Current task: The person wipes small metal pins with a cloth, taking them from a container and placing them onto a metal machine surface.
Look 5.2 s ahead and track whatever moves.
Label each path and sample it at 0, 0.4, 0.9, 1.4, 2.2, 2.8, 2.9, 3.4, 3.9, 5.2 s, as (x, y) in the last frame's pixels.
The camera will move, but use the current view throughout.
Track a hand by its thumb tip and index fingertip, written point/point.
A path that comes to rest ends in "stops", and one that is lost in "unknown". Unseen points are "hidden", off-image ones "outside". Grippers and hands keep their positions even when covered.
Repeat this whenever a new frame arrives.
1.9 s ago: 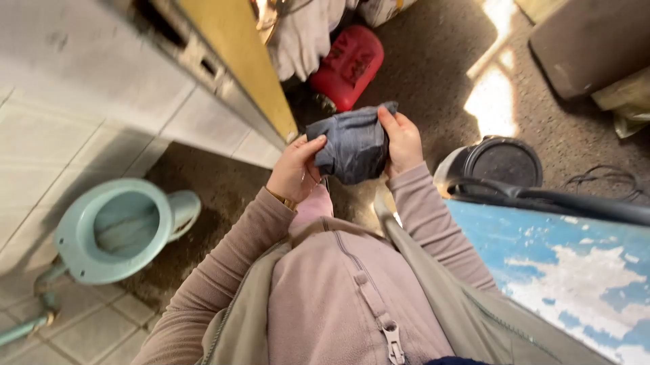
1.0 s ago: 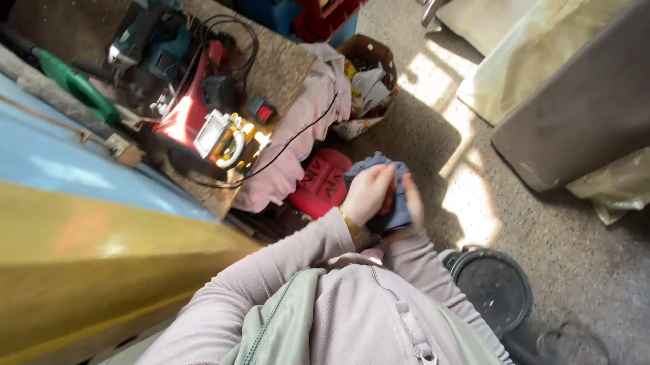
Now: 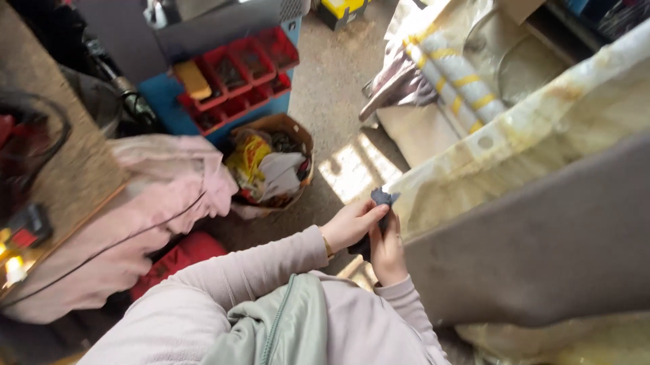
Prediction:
grey cloth: (380, 203) (410, 121) (409, 23) outside outside outside outside outside outside outside
grey cloth: (384, 201) (435, 116) (438, 45) outside outside outside outside outside outside outside
left hand: (383, 208)/(380, 218) (404, 95)/(410, 97) (406, 7)/(399, 10) outside outside outside outside outside outside outside
right hand: (373, 220)/(384, 199) (440, 123)/(436, 117) (451, 27)/(439, 29) outside outside outside outside outside outside outside

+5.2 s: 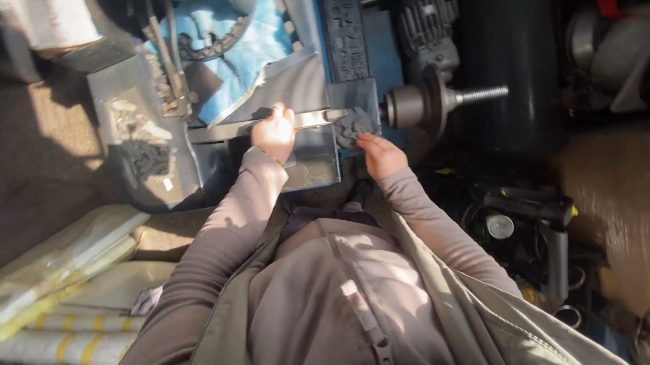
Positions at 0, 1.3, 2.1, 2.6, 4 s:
grey cloth: (289, 160) (260, 143) (261, 155) (271, 152) (211, 119)
grey cloth: (354, 127) (287, 91) (262, 94) (304, 88) (281, 62)
long silver metal lever arm: (269, 126) (259, 119) (255, 125) (263, 124) (262, 130)
left hand: (292, 119)/(285, 116) (262, 129)/(257, 110) (265, 129)/(255, 111) (277, 129)/(270, 112) (193, 84)/(194, 92)
right hand: (365, 145)/(357, 141) (286, 127)/(270, 111) (255, 126)/(236, 118) (317, 104)/(309, 95) (280, 91)/(266, 74)

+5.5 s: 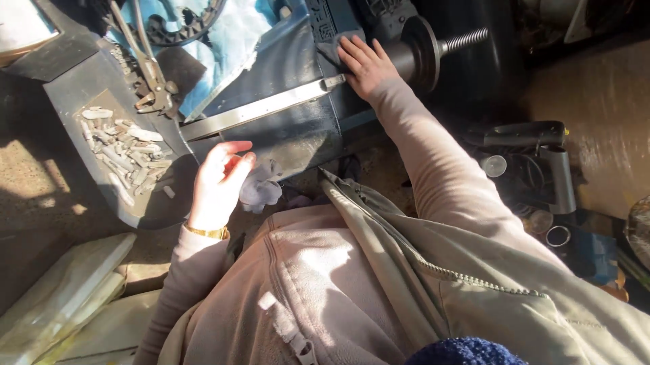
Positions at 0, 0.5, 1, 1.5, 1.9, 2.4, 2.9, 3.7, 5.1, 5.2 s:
grey cloth: (260, 189) (326, 175) (344, 179) (349, 173) (362, 167) (346, 174) (357, 172) (346, 179) (347, 174) (349, 179)
grey cloth: (337, 49) (348, 63) (360, 90) (361, 60) (410, 64) (403, 60) (396, 55) hidden (435, 33) (437, 59)
left hand: (251, 156)/(250, 147) (314, 147)/(312, 140) (331, 149)/(328, 139) (341, 143)/(335, 137) (352, 139)/(349, 129) (331, 151)/(330, 142) (346, 145)/(345, 135) (335, 157)/(336, 150) (334, 151)/(333, 143) (340, 153)/(338, 143)
right hand: (347, 78)/(338, 49) (354, 116)/(340, 92) (365, 115)/(361, 100) (364, 90)/(372, 64) (408, 100)/(412, 75) (377, 59)/(373, 59) (396, 86)/(399, 60) (377, 48)/(395, 40) (427, 54)/(443, 27) (429, 78)/(446, 58)

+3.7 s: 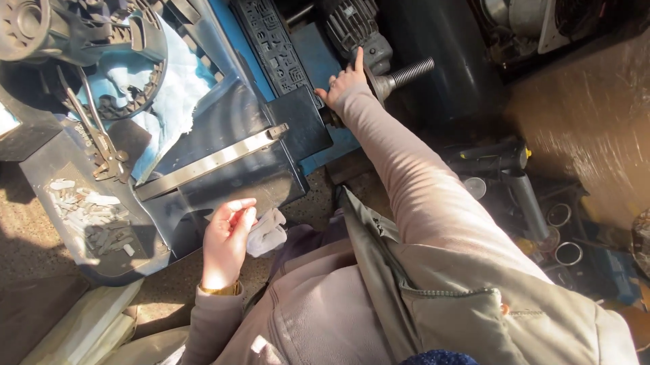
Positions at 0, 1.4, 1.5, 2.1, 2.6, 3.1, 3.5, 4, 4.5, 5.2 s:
grey cloth: (266, 232) (268, 226) (270, 231) (205, 294) (149, 349) (131, 361) (119, 364) outside outside outside
grey cloth: hidden (368, 73) (375, 96) (295, 123) (232, 170) (190, 233) (103, 217) (124, 251) (92, 279) (76, 316)
left hand: (251, 212)/(256, 203) (251, 206)/(254, 197) (256, 207)/(257, 197) (191, 272)/(190, 263) (128, 333)/(132, 324) (112, 346)/(117, 338) (98, 349)/(105, 343) (97, 349)/(104, 340) (85, 361)/(92, 349) outside
right hand: (314, 93)/(336, 82) (365, 92)/(374, 67) (371, 114)/(383, 94) (300, 148)/(291, 133) (227, 184)/(234, 161) (197, 238)/(188, 232) (116, 220)/(96, 219) (142, 261)/(129, 258) (106, 288)/(100, 283) (76, 317)/(70, 308)

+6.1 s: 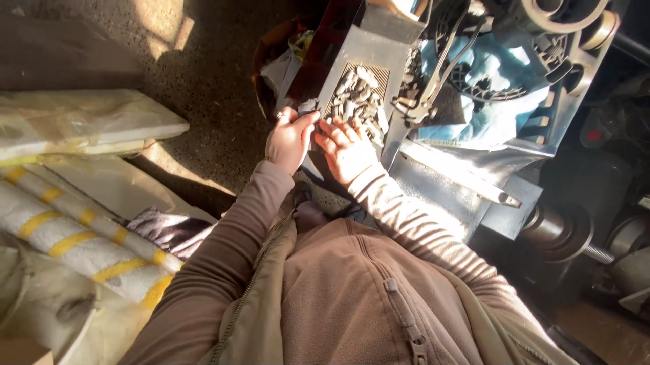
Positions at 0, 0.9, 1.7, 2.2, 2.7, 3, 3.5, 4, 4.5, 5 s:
grey cloth: (308, 109) (409, 43) (352, 57) (329, 102) (306, 130) (304, 152) (412, 187) (389, 234) (414, 250) (402, 234)
grey cloth: hidden hidden hidden hidden hidden hidden (427, 208) (447, 231) (462, 242) (444, 200)
left hand: (311, 130)/(317, 122) (380, 54)/(411, 54) (346, 55)/(356, 48) (321, 105)/(330, 95) (309, 128)/(314, 115) (307, 133)/(305, 124) (407, 175)/(413, 171) (428, 232)/(435, 198) (449, 245)/(438, 236) (424, 213)/(419, 211)
right hand: (326, 153)/(317, 137) (329, 156)/(317, 135) (323, 152)/(318, 133) (326, 142)/(317, 134) (335, 156)/(330, 149) (330, 177)/(333, 168) (444, 217)/(460, 192) (456, 252)/(465, 235) (481, 247)/(481, 223) (472, 225)/(470, 217)

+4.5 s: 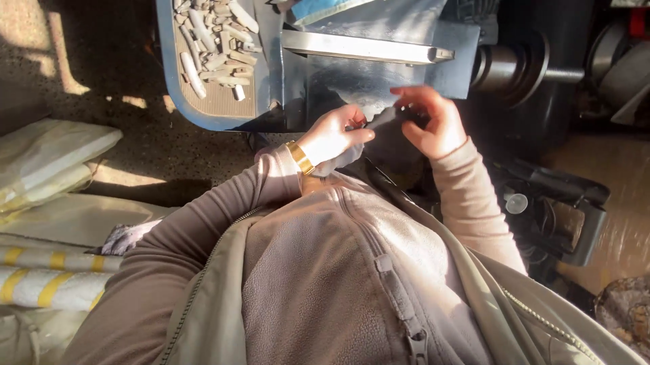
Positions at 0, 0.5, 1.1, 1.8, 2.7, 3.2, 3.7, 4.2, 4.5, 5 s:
grey cloth: (340, 157) (309, 147) (291, 139) (319, 146) (266, 128) (296, 122) (208, 125) (171, 113) (179, 98) (213, 125)
grey cloth: (388, 127) (359, 89) stops
small silver metal pin: (192, 75) (192, 75) (192, 75) (192, 75) (193, 75) (194, 75) (194, 81) (171, 76) hidden hidden
left hand: (372, 135)/(361, 131) (323, 112)/(319, 112) (295, 90)/(300, 88) (307, 129)/(307, 80) (179, 76)/(167, 69) (186, 78)/(175, 79) (188, 82)/(178, 81) (152, 75)/(152, 68) (184, 92)/(189, 89) (191, 105)/(215, 106)
right hand: (402, 122)/(391, 95) (395, 104)/(388, 95) (343, 113)/(340, 84) (320, 115)/(316, 109) (290, 96)/(303, 73) (301, 91)/(307, 77) (185, 50)/(191, 27) (126, 82)/(127, 61) (175, 91)/(181, 78) (225, 101)/(211, 104)

